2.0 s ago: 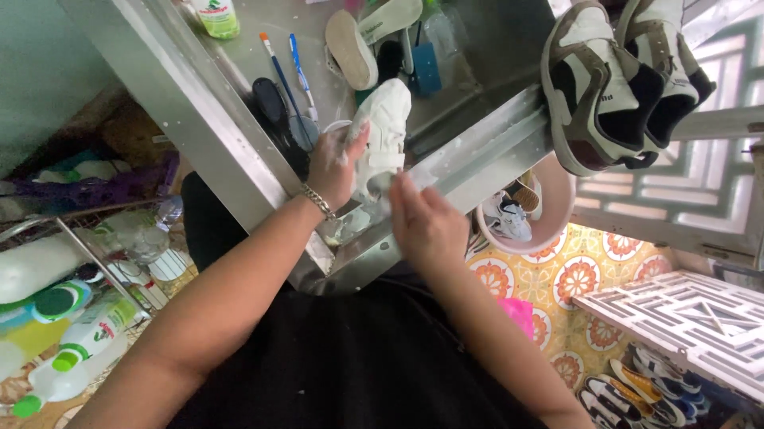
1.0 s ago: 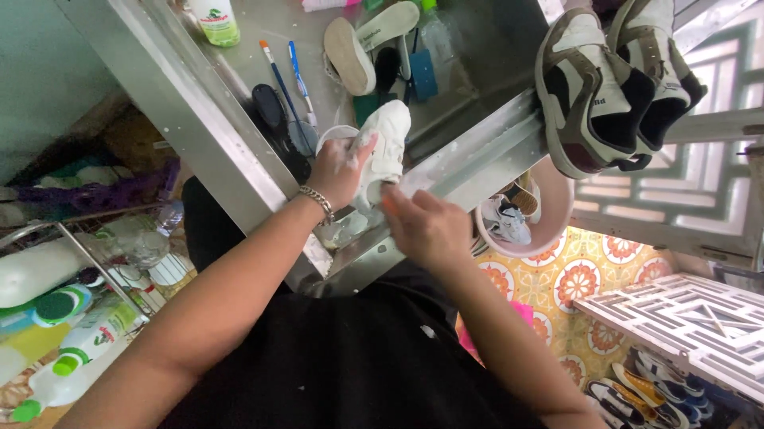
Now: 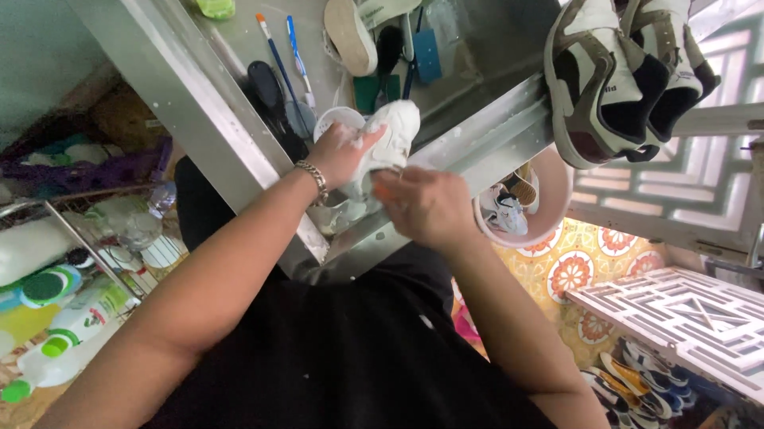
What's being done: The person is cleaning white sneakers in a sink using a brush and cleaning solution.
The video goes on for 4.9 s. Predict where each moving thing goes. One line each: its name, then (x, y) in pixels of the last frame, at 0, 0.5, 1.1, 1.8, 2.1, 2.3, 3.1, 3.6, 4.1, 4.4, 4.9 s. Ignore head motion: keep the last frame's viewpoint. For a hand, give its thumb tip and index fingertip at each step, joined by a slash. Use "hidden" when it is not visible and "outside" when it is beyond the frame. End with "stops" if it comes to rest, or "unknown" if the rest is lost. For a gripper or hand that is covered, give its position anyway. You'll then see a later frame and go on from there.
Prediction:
small white sneaker: (384, 145) (381, 147) (387, 145) (379, 141) (384, 180) (391, 207) (377, 205) (370, 219) (377, 217) (382, 215) (376, 219)
orange and white scrub brush: (384, 187) (411, 186) (389, 204) (399, 202) (485, 179) (463, 169) (459, 188) (420, 179) (427, 210) (469, 186) (435, 188)
left hand: (369, 144)/(377, 140) (361, 149)/(379, 132) (373, 141)/(385, 128) (357, 121)/(361, 149) (376, 167)/(383, 163) (380, 187)/(376, 196) (347, 197)/(319, 208) (360, 239)/(355, 218) (368, 237)/(361, 215) (364, 240)/(362, 215) (374, 237)/(373, 218)
right hand: (388, 197)/(380, 181) (416, 197)/(407, 180) (382, 216)/(383, 199) (400, 220)/(401, 193) (467, 192)/(466, 185) (426, 191)/(438, 182) (413, 194)/(437, 195) (404, 197)/(416, 194) (417, 218)/(425, 206) (450, 191)/(464, 185) (417, 203)/(425, 193)

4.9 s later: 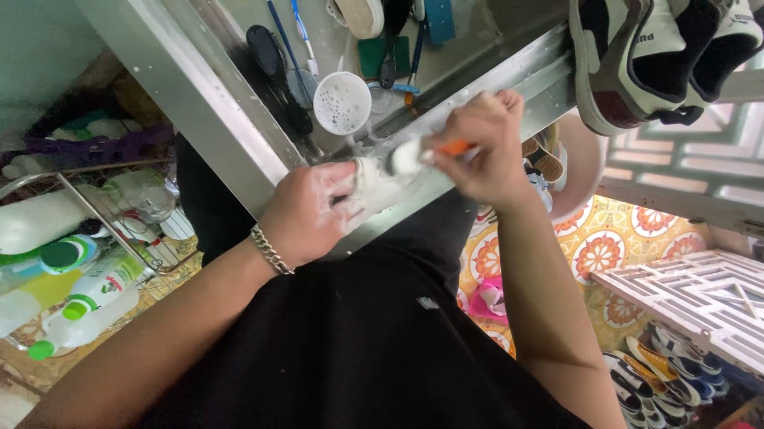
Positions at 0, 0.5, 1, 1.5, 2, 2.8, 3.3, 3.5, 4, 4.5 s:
orange and white scrub brush: (434, 151) (415, 178) (408, 183) (436, 157) (443, 150) (436, 148) (428, 159) (410, 178) (454, 144) (418, 171)
left hand: (370, 205)/(371, 185) (376, 206)/(376, 196) (379, 207)/(379, 197) (381, 202)/(382, 194) (382, 203)/(381, 196) (376, 207)/(372, 201) (367, 208)/(372, 198) (368, 209)/(372, 200) (355, 207)/(357, 183) (364, 210)/(368, 177)
right hand: (413, 168)/(425, 158) (398, 180)/(418, 174) (414, 152)/(434, 170) (428, 139)/(447, 154) (432, 140)/(449, 153) (426, 136)/(446, 151) (428, 136)/(443, 152) (415, 150)/(430, 166) (457, 125)/(473, 143) (429, 145)/(445, 163)

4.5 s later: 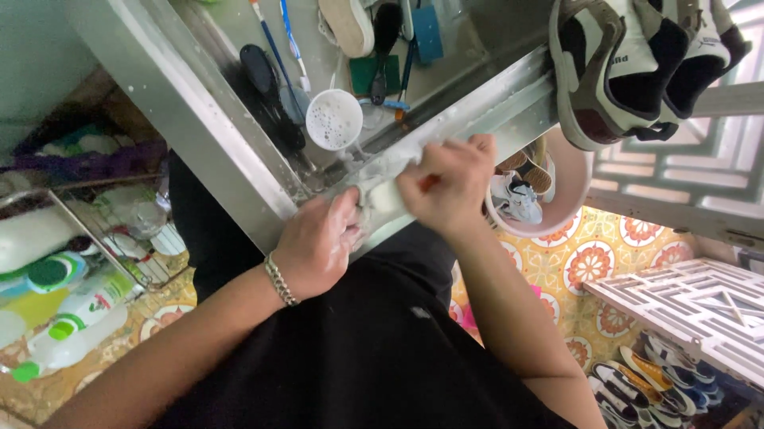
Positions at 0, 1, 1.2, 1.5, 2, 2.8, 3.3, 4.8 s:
small white sneaker: (370, 203) (367, 205) (367, 194) (355, 183) stops
orange and white scrub brush: (408, 189) (400, 205) (458, 147) (425, 169) (415, 164) (413, 154) (403, 162) (388, 194)
left hand: (356, 228)/(359, 196) (355, 232)/(361, 210) (349, 228)/(354, 216) (352, 221)/(351, 220) (359, 221)/(348, 225) stops
right hand: (418, 164)/(434, 181) (411, 176)/(424, 195) (467, 141)/(476, 158) (430, 153)/(441, 170) (418, 153)/(428, 168) (415, 139)/(425, 158) (403, 143)/(418, 157) (411, 164)/(419, 184)

